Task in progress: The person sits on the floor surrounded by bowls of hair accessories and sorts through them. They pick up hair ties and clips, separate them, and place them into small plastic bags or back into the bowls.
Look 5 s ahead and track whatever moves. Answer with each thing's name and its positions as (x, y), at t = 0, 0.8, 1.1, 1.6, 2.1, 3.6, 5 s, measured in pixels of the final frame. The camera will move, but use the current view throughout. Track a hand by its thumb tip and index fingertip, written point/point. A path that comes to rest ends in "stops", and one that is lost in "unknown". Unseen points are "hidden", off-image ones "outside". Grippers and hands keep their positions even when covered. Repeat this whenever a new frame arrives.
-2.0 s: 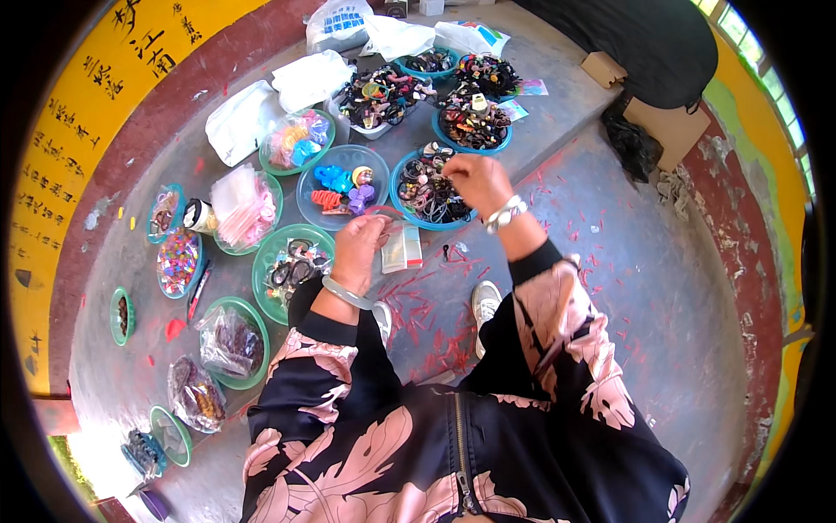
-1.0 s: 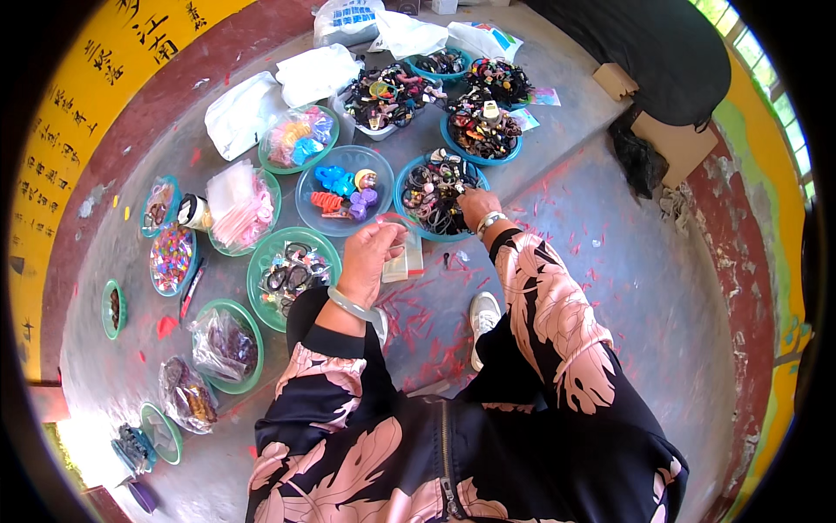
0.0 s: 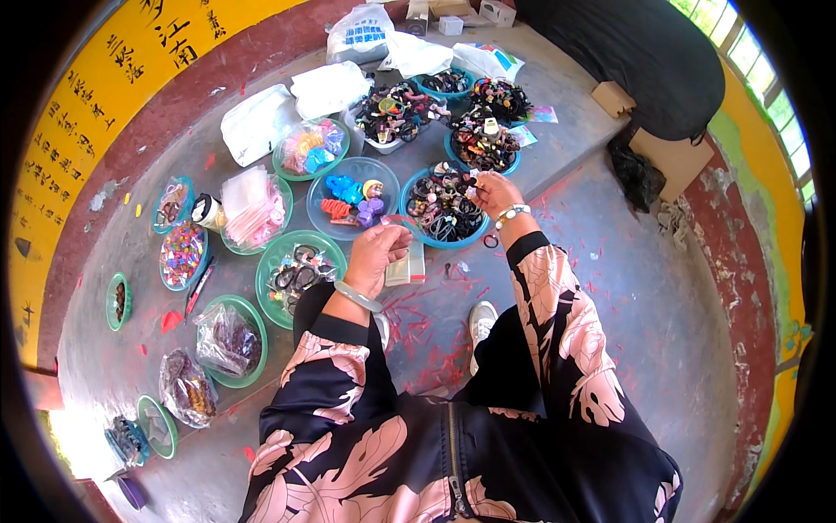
small clear zip bag: (396, 225) (402, 233) (398, 237) (397, 234) (389, 230) (408, 242) (410, 244)
bunch of black hair ties with charms: (473, 191) (416, 212) (414, 227) (416, 229) (423, 220) (434, 222) (440, 221)
left hand: (396, 227)/(406, 230) (392, 223)/(405, 216) (379, 225)/(395, 218) (366, 222)/(381, 214) (367, 220)/(385, 211) (398, 232)/(406, 224) (409, 242)/(417, 236)
right hand: (479, 174)/(479, 175) (430, 205)/(430, 193) (436, 207)/(428, 201) (424, 233)/(426, 223) (438, 212)/(431, 202) (443, 203)/(440, 205) (455, 198)/(455, 200)

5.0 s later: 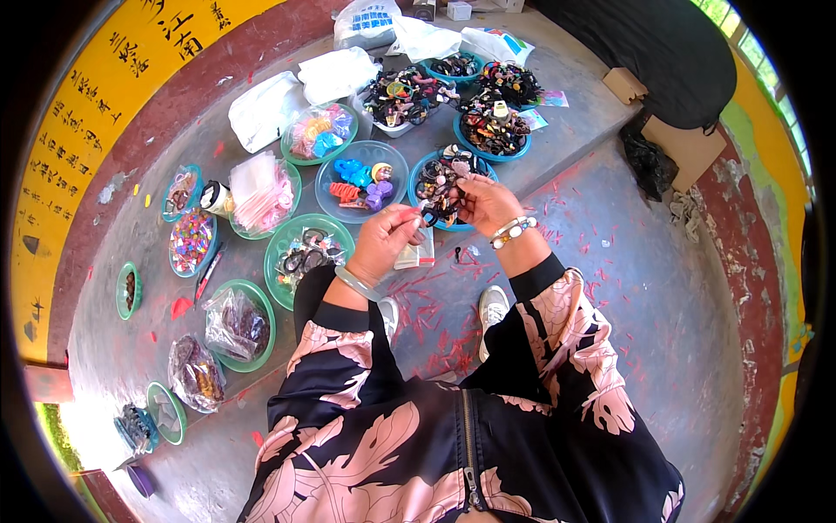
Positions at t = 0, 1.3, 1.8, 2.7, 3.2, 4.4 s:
bunch of black hair ties with charms: (447, 201) (441, 212) (431, 213) (434, 209) (433, 210) (437, 236)
left hand: (415, 222)/(422, 217) (413, 220)/(422, 209) (395, 210)/(406, 207) (408, 211)/(418, 208) (400, 208)/(410, 206) (394, 217)/(408, 211)
right hand: (462, 178)/(462, 181) (443, 202)/(444, 194) (436, 212)/(425, 200) (440, 200)/(442, 199) (439, 201)/(433, 195) (441, 234)/(433, 230)

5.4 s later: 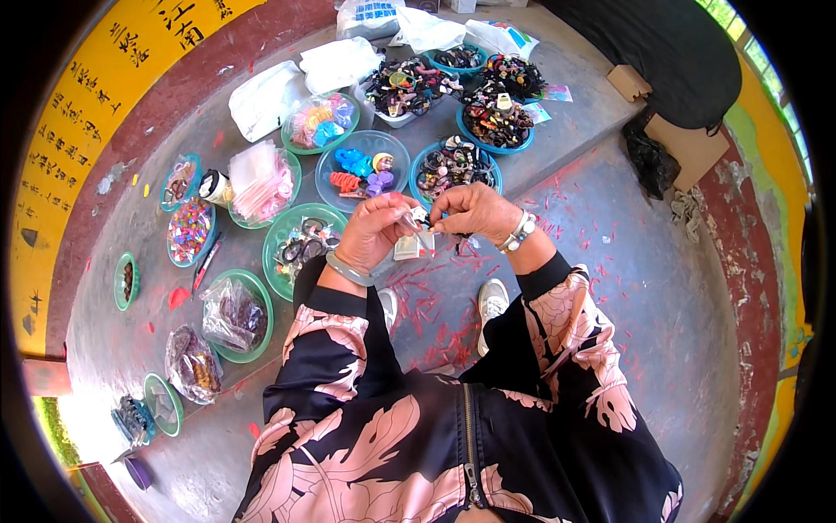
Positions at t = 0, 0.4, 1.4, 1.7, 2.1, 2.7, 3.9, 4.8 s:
small clear zip bag: (415, 228) (410, 215) (394, 208) (401, 216) (403, 228) (405, 228) (393, 198) (394, 217)
bunch of black hair ties with charms: (432, 224) (430, 208) (437, 198) (433, 216) (426, 220) (426, 235) (449, 208) (411, 196)
left hand: (397, 208)/(407, 204) (395, 201)/(406, 195) (372, 193)/(383, 186) (369, 195)/(388, 185) (376, 207)/(391, 203) (380, 204)/(393, 201) (371, 187)/(376, 183) (366, 198)/(376, 191)
right hand: (437, 225)/(433, 224) (440, 205)/(438, 202) (473, 162)/(472, 167) (443, 211)/(434, 201) (437, 211)/(432, 212) (433, 257)/(432, 266) (447, 178)/(437, 181) (430, 201)/(422, 176)

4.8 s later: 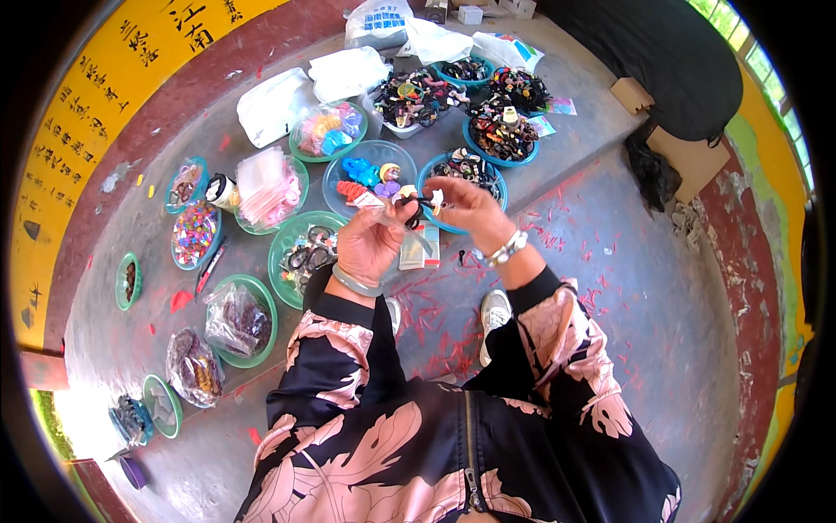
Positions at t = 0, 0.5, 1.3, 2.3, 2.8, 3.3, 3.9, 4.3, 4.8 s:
small clear zip bag: (402, 226) (412, 252) (408, 270) (429, 286) (434, 286) hidden hidden hidden hidden
bunch of black hair ties with charms: (419, 207) (433, 235) (460, 252) (440, 287) (444, 290) (449, 290) (445, 291) (439, 284) (441, 278)
left hand: (375, 207)/(385, 201) (401, 247)/(411, 242) (405, 270)/(412, 272) (424, 288)/(433, 287) (437, 293)/(444, 286) (441, 301)/(446, 290) (437, 309)/(441, 295) (439, 295)/(441, 290) (435, 294)/(440, 287)
right hand: (438, 212)/(430, 187) (439, 231)/(431, 223) (460, 246)/(446, 239) (447, 283)/(439, 284) (446, 288)/(449, 287) (453, 300)/(444, 294) (446, 287)/(440, 281) (439, 278)/(434, 270) (447, 281)/(440, 273)

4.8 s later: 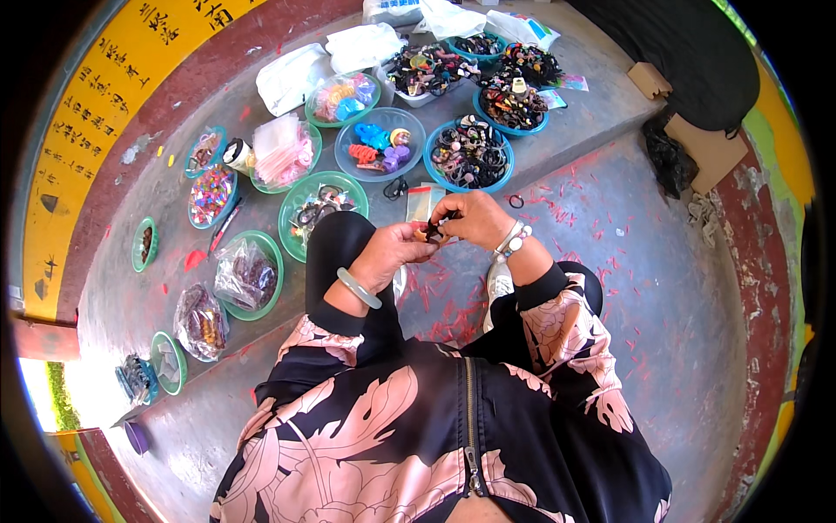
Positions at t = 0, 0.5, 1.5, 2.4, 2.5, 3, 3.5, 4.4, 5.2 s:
left hand: (431, 241)/(437, 237) (417, 226)/(428, 225) (433, 244)/(438, 231) (436, 247)/(441, 236) (437, 247)/(441, 236) (433, 245)/(440, 234) (433, 245)/(439, 234) (429, 229)/(442, 232) (420, 221)/(436, 227)

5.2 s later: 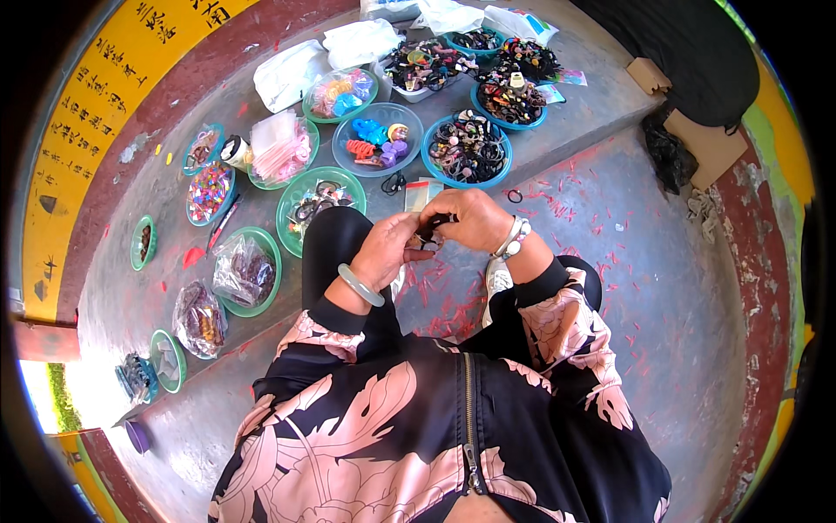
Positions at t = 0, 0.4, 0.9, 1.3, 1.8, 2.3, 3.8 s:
bunch of black hair ties with charms: (430, 231) (430, 229) (425, 224) (425, 223) (420, 222) (410, 211) (419, 221)
left hand: (417, 215)/(433, 222) (417, 216)/(434, 223) (411, 214)/(428, 220) (413, 212)/(430, 215) (405, 209)/(424, 212) (391, 204)/(403, 204) (421, 222)/(424, 219)
right hand: (440, 230)/(427, 221) (443, 225)/(434, 212) (438, 234)/(423, 204) (430, 225)/(424, 193) (428, 225)/(421, 200) (431, 225)/(423, 206) (437, 219)/(430, 213)

